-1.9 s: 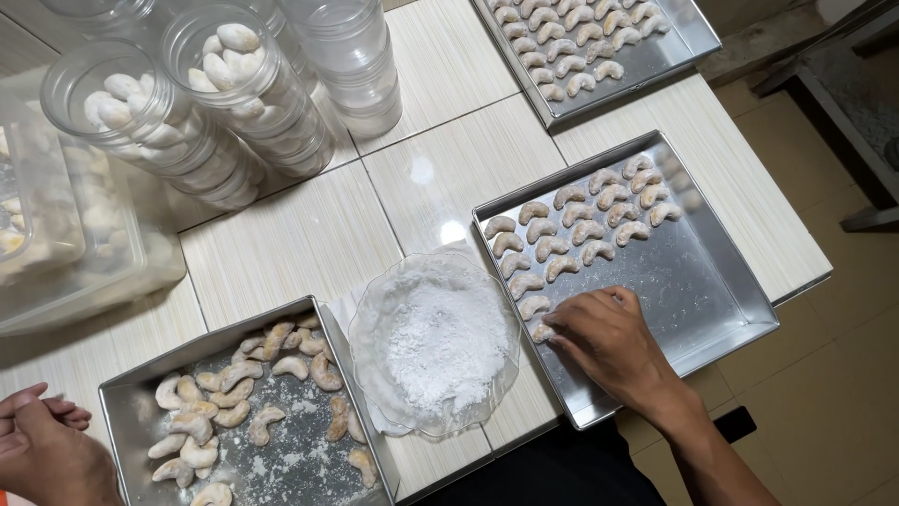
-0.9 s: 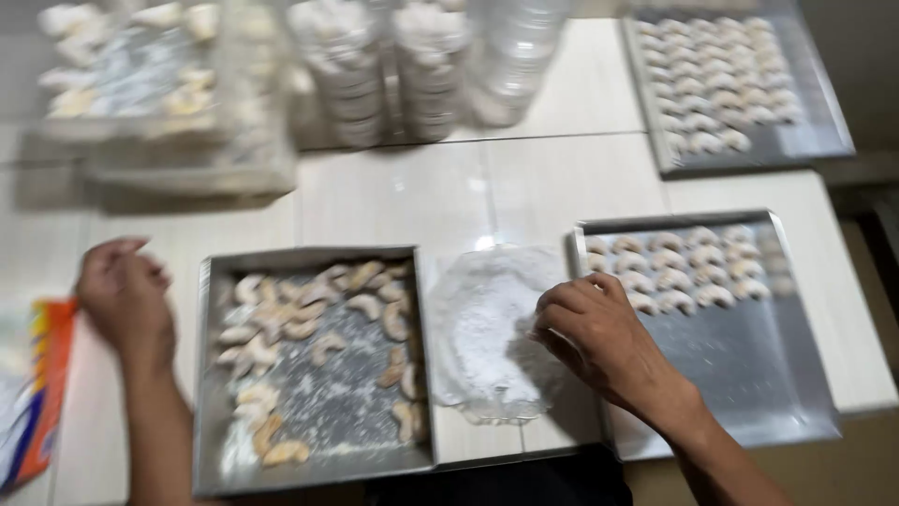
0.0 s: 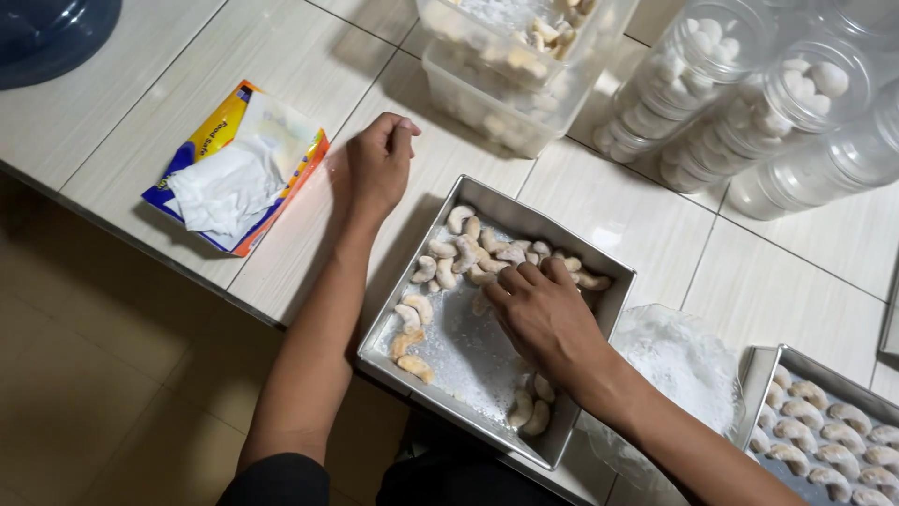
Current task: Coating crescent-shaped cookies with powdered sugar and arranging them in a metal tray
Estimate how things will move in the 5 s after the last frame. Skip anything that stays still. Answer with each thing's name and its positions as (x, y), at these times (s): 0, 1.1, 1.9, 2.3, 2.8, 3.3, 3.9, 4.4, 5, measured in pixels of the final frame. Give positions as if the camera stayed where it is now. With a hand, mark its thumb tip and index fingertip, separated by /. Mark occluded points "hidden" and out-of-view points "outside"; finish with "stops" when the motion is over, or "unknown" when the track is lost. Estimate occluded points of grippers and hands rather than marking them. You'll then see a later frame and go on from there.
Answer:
sugared crescent cookie: (419, 305) (452, 305) (650, 401) (633, 423) (624, 418) (624, 416) (618, 418) (621, 414) (635, 424)
left hand: (403, 123)/(416, 135) (406, 125)/(417, 135) (398, 140)/(411, 147) (397, 143)/(409, 150) (393, 144)/(405, 150) (394, 137)/(405, 147) stops
right hand: (497, 305)/(505, 306) (461, 333)/(456, 309) (661, 426)/(659, 401) (638, 436)/(639, 430) (622, 434)/(626, 423) (629, 435)/(632, 417) (623, 446)/(630, 422) (637, 442)/(634, 414) (647, 444)/(639, 424)

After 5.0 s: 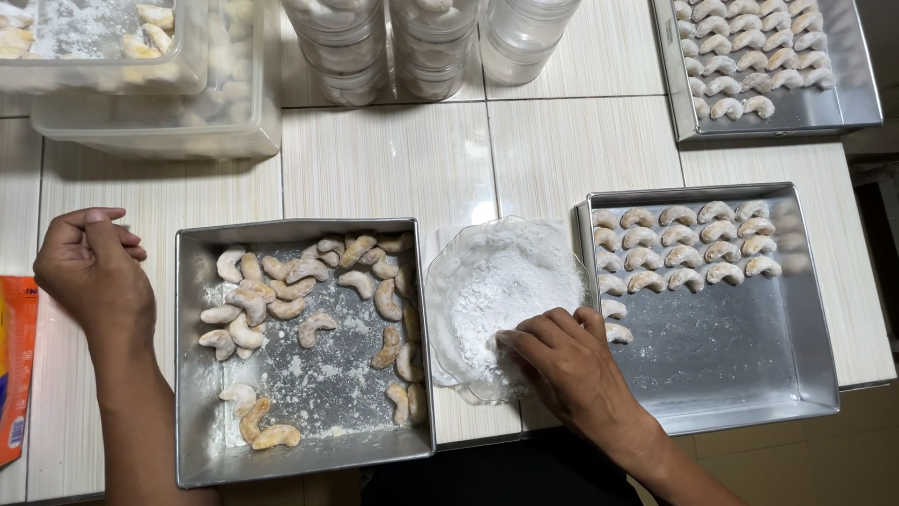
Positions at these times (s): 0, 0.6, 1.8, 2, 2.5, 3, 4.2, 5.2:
sugared crescent cookie: (501, 342) (504, 330) (507, 325) (503, 317) (508, 314) (507, 314) (613, 359) hidden
right hand: (519, 353)/(504, 339) (510, 344)/(523, 339) (519, 324)/(511, 320) (524, 320)/(509, 305) (522, 314)/(509, 291) (529, 315)/(515, 297) (616, 371)/(617, 350) (561, 329)/(574, 328)

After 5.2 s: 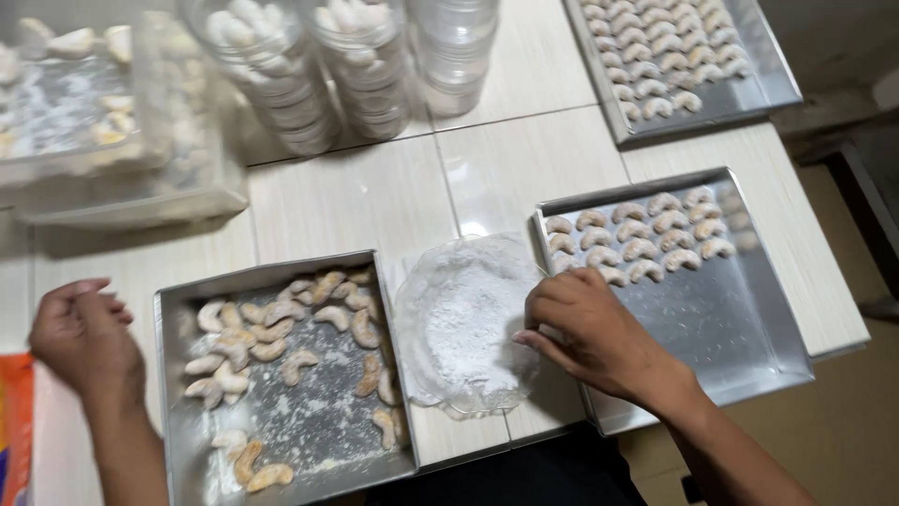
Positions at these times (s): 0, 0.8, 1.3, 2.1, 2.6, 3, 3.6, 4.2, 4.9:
pale crescent cookie: (230, 349) (230, 349) hidden hidden hidden hidden (476, 319) (439, 339) (470, 349)
left hand: (90, 300)/(98, 289) (75, 278)/(112, 290) (58, 293)/(80, 274) (97, 306)/(51, 265) (96, 295)/(72, 267) (94, 289)/(77, 265) (94, 299)/(80, 269) (89, 302)/(77, 278) (89, 306)/(77, 281)
right hand: (523, 335)/(535, 333) (350, 367)/(345, 353) (253, 366)/(243, 344) (355, 334)/(349, 333) (477, 324)/(478, 329) (483, 323)/(475, 328) (493, 327)/(477, 314) (455, 346)/(441, 331) (489, 354)/(478, 347)

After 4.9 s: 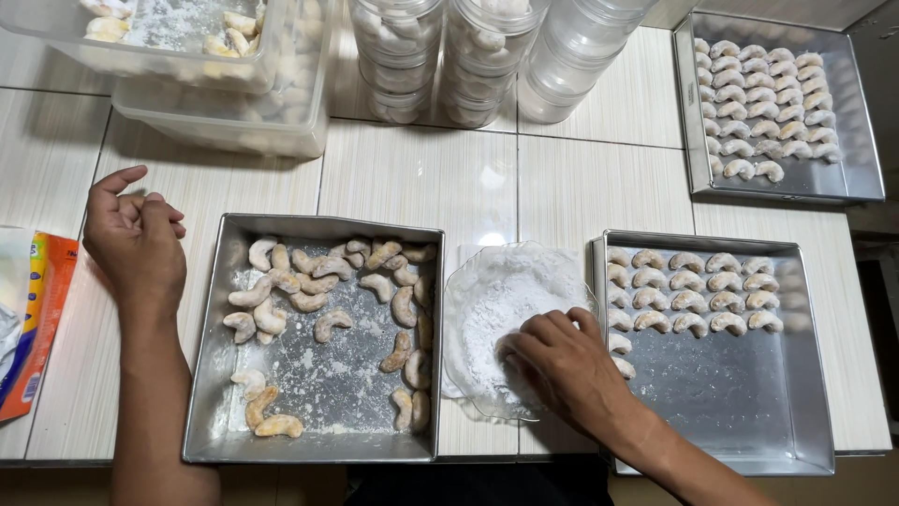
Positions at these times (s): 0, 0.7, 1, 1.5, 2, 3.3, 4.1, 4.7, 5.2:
pale crescent cookie: (503, 346) (506, 354) (507, 356) (507, 360) (506, 363) (506, 366) (510, 346) (532, 336) (568, 335)
right hand: (520, 355)/(510, 346) (531, 371)/(507, 353) (531, 369)/(510, 353) (531, 375)/(510, 359) (532, 371)/(516, 360) (530, 383)/(506, 362) (535, 358)/(517, 337) (542, 345)/(528, 319) (555, 344)/(555, 313)

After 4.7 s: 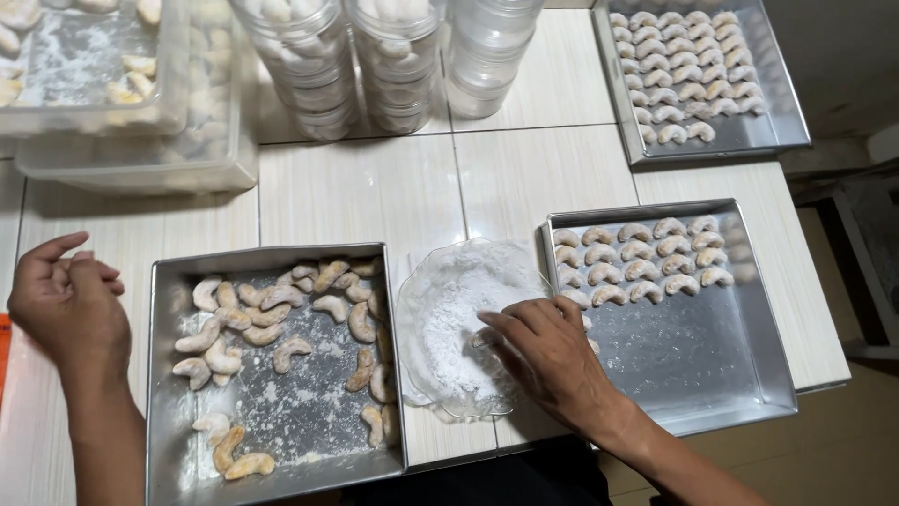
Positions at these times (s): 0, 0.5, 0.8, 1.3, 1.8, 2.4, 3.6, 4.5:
pale crescent cookie: (482, 339) (505, 333) (604, 308) (612, 325) (609, 326) hidden (618, 330) (618, 330)
golden crescent cookie: (361, 371) (361, 371) (361, 371) (361, 371) (361, 371) (361, 371) hidden (496, 357)
right hand: (502, 342)/(484, 320) (515, 339)/(508, 309) (607, 330)/(614, 295) (618, 338)/(625, 317) (621, 335)/(621, 316) (495, 359)/(481, 351) (346, 405)/(347, 405) (525, 394)/(497, 377)

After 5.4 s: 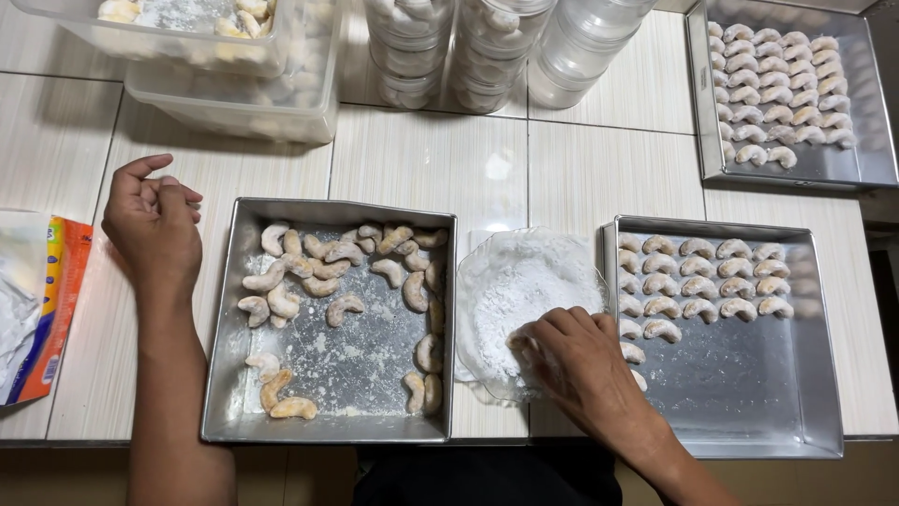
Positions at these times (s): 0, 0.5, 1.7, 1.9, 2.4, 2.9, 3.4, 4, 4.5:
golden crescent cookie: (520, 342) (550, 330) (516, 357) (516, 357) (519, 363) (519, 359) (517, 359) (526, 354) (518, 359)
right hand: (524, 351)/(523, 345) (565, 338)/(558, 331) (522, 380)/(514, 354) (530, 371)/(520, 352) (533, 370)/(527, 365) (536, 369)/(528, 367) (543, 376)/(528, 354) (543, 371)/(536, 350) (532, 375)/(525, 357)

